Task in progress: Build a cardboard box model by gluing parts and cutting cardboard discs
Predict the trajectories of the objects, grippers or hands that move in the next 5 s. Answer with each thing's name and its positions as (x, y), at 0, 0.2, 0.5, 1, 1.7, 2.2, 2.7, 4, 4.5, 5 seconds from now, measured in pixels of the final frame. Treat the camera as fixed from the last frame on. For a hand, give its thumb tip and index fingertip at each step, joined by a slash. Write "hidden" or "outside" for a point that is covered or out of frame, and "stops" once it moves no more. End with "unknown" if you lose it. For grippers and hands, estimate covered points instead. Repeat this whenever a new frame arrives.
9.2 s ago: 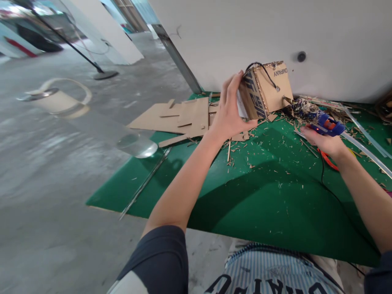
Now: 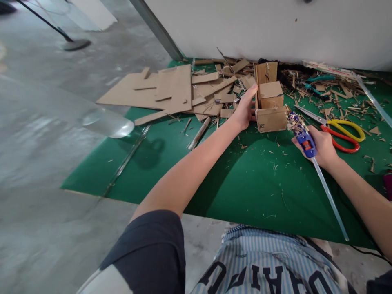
blue hot glue gun: (304, 141) (303, 150) (299, 150) (299, 149) (300, 150) (299, 150) (298, 150) (301, 152) (310, 140) (332, 126)
right hand: (299, 143)/(300, 139) (301, 149)/(298, 144) (299, 150)/(303, 147) (298, 150)/(303, 147) (300, 150)/(305, 149) (301, 151)/(306, 149) (301, 151)/(305, 149) (301, 151)/(300, 145) (297, 142)/(307, 138) (308, 125)/(311, 125)

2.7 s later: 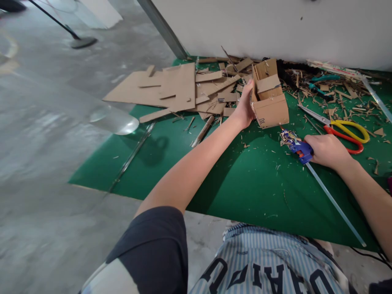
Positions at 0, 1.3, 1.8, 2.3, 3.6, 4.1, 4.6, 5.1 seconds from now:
cardboard box model: (269, 96) (270, 95) hidden hidden (291, 86) (293, 80) (285, 94) (289, 95)
blue hot glue gun: (301, 149) (303, 152) (313, 140) (336, 126) (343, 123) (346, 117) (338, 123) (336, 122)
right hand: (303, 151)/(307, 149) (304, 151)/(303, 145) (299, 142)/(309, 138) (311, 125)/(315, 125) (308, 125)/(321, 118) (316, 118)/(322, 116) (307, 126)/(316, 122) (309, 127)/(318, 122)

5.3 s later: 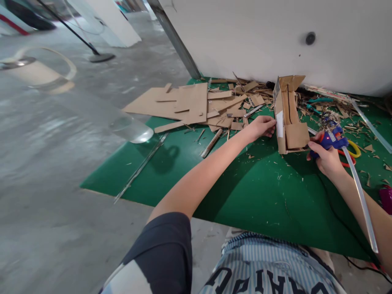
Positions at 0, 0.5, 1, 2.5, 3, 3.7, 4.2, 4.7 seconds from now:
cardboard box model: (290, 115) (284, 119) (285, 119) (278, 127) (285, 118) (289, 112) (278, 107) (273, 94)
blue hot glue gun: (331, 139) (332, 141) (332, 141) (332, 140) (330, 142) (325, 145) (333, 145) (320, 138)
left hand: (276, 122)/(275, 126) (265, 117)/(265, 120) (270, 136)/(273, 138) (273, 156)/(265, 159) (281, 160)/(281, 160) (296, 152)/(287, 156) (290, 158)/(280, 141) (270, 151)/(271, 129)
right hand: (307, 143)/(316, 139) (309, 145)/(315, 135) (311, 142)/(316, 138) (313, 140)/(317, 140) (313, 140)/(315, 140) (303, 145)/(307, 143) (305, 143)/(309, 142) (314, 142)/(314, 149)

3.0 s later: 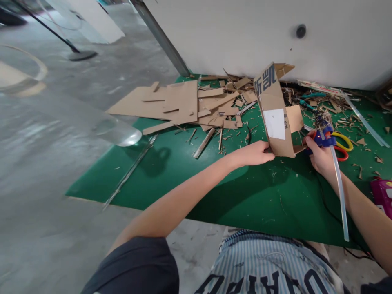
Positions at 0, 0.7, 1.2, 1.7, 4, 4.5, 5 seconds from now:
cardboard box model: (277, 114) (281, 108) (271, 103) (265, 90) (276, 92) (276, 91) hidden
blue hot glue gun: (323, 137) (318, 141) (325, 140) (313, 134) (308, 139) (308, 138) (311, 142)
left hand: (275, 157)/(275, 158) (289, 149)/(281, 154) (284, 155)/(274, 138) (263, 149)/(264, 126) (263, 150)/(265, 131) (262, 149)/(264, 131) unknown
right hand: (306, 137)/(309, 136) (297, 142)/(301, 139) (298, 140)/(303, 138) (307, 138)/(308, 145) (300, 144)/(303, 151) (298, 145)/(303, 152) (300, 149)/(301, 157)

